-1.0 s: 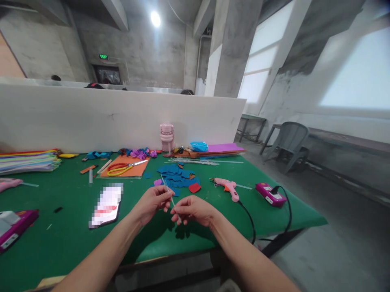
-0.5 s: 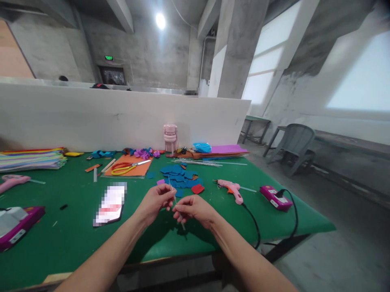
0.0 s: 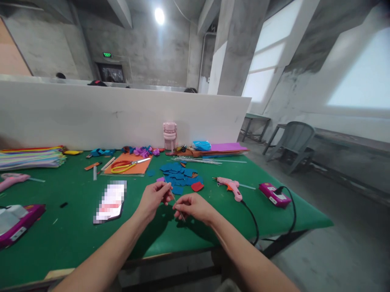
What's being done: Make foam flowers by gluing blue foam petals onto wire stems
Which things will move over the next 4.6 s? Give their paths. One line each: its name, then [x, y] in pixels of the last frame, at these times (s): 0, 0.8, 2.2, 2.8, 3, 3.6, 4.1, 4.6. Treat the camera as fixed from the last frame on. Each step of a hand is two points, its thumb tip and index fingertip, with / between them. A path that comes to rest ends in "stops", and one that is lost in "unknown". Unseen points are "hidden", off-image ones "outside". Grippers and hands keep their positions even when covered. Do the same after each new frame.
small bunch of wire stems: [175, 200] [175, 191] [184, 184] [202, 166] [206, 166] [205, 168] [201, 169] [200, 168]
left hand: [173, 184]/[172, 191] [178, 190]/[176, 195] [173, 189]/[171, 194] [185, 178]/[186, 180] [185, 175]/[185, 178] [193, 250]/[190, 250] [173, 205]/[181, 207] [152, 194]/[162, 183]
right hand: [174, 206]/[173, 209] [177, 202]/[177, 205] [188, 194]/[189, 198] [199, 175]/[196, 178] [203, 174]/[200, 177] [202, 176]/[200, 178] [199, 178]/[196, 180] [197, 178]/[195, 180]

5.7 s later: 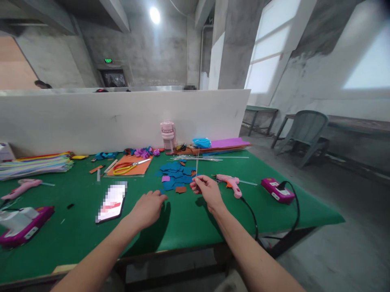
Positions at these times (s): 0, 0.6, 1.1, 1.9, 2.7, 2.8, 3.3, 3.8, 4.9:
red and yellow scissors: [129, 167] [129, 167] [132, 165] [143, 171] stops
small bunch of wire stems: [197, 168] [195, 168] [190, 166] [196, 169] [175, 183] [174, 188] [166, 189] hidden hidden
left hand: [164, 203]/[166, 204] [163, 194]/[173, 183] [130, 166]/[129, 163] [164, 192]/[164, 190] [173, 189]/[174, 194] [173, 187]/[173, 190] [159, 178]/[160, 180] [195, 170]/[196, 171] [199, 168]/[199, 169]
right hand: [195, 178]/[194, 181] [193, 178]/[191, 180] [188, 178]/[187, 181] [194, 181]/[192, 184] [179, 197]/[179, 201] [178, 199]/[178, 203] [181, 206]/[181, 211] [172, 226]/[171, 228] [176, 224]/[175, 224]

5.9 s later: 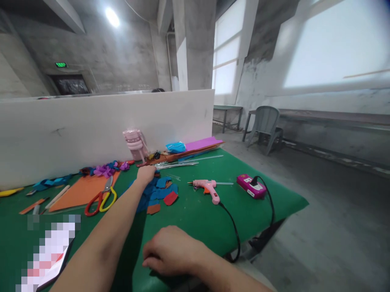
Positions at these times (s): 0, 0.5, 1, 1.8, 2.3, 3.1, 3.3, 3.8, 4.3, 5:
red foam petal: [171, 198] [171, 198] [171, 198] [150, 172] [148, 178] [145, 186] stops
left hand: [153, 172]/[154, 172] [147, 178]/[149, 175] [149, 179]/[151, 177] [148, 181]/[149, 178] [170, 185]/[167, 185] [150, 187]/[147, 189] [162, 187]/[162, 186] [157, 178]/[155, 182] [149, 187]/[149, 187] [176, 179]/[177, 178]
right hand: [146, 266]/[147, 264] [148, 267]/[149, 264] [147, 264]/[148, 264] [142, 279]/[143, 275] [143, 272]/[145, 269] [143, 272]/[144, 268] [140, 271]/[142, 267] [145, 267]/[146, 263] [143, 267]/[144, 264] [151, 256]/[152, 254]

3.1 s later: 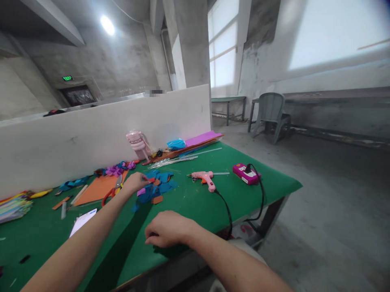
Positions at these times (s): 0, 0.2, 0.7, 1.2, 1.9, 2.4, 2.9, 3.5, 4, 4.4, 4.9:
single thin wire stem: hidden hidden hidden hidden hidden hidden [155, 225] [143, 194] [128, 200] [142, 226] [154, 187]
left hand: [153, 181]/[151, 183] [164, 181]/[164, 180] [158, 173]/[158, 177] [151, 181]/[152, 181] [176, 173]/[177, 172] [154, 180]/[154, 176] [143, 222]/[152, 216] [129, 210]/[134, 196] [132, 207]/[138, 206] [146, 219]/[149, 224] [148, 224]/[147, 225]
right hand: [148, 243]/[150, 242] [146, 243]/[148, 242] [149, 240]/[151, 239] [148, 240]/[150, 239] [153, 232]/[155, 232] [158, 232]/[159, 233] [150, 219]/[153, 226] [141, 212]/[145, 215] [133, 218]/[137, 221] [143, 197]/[144, 199] [154, 185]/[155, 187]

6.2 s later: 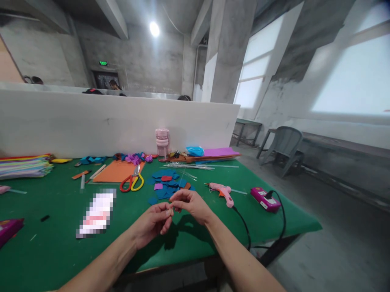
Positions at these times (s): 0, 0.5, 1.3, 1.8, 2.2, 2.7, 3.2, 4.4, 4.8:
single thin wire stem: [179, 187] [179, 185] [179, 187] [179, 188] [178, 187] [177, 186] [179, 188] [161, 217] [166, 222]
left hand: [173, 210]/[172, 214] [174, 208]/[171, 212] [173, 206]/[175, 210] [175, 209]/[177, 213] [175, 210]/[174, 216] [174, 207]/[173, 216] [174, 206]/[173, 214] [163, 201]/[164, 208] [174, 214]/[171, 219]
right hand: [173, 203]/[172, 200] [172, 202]/[171, 199] [176, 196]/[173, 197] [174, 196]/[173, 198] [172, 197]/[171, 199] [170, 197]/[170, 200] [173, 195]/[171, 197] [161, 218]/[163, 226] [171, 202]/[168, 206]

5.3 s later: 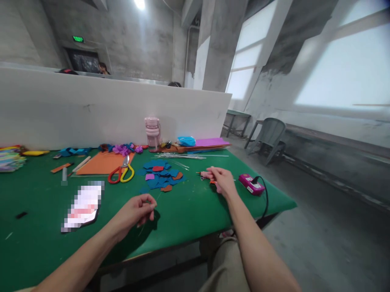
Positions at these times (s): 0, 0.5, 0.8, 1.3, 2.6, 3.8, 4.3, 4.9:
pink hot glue gun: [208, 175] [208, 175] [208, 175] [208, 175] [207, 172] [163, 203] stops
blue foam petal: hidden hidden [162, 175] [170, 192] [161, 208] stops
left hand: [158, 203]/[154, 207] [161, 179]/[158, 179] [165, 178]/[159, 178] [171, 188]/[166, 192] [160, 204]/[156, 206] [156, 207]/[153, 208] stops
right hand: [210, 167]/[206, 171] [214, 171]/[211, 175] [196, 174]/[194, 180] [171, 193]/[175, 192] [210, 175]/[211, 177] [179, 206]/[179, 210] [178, 207]/[182, 212] [177, 209]/[180, 212]

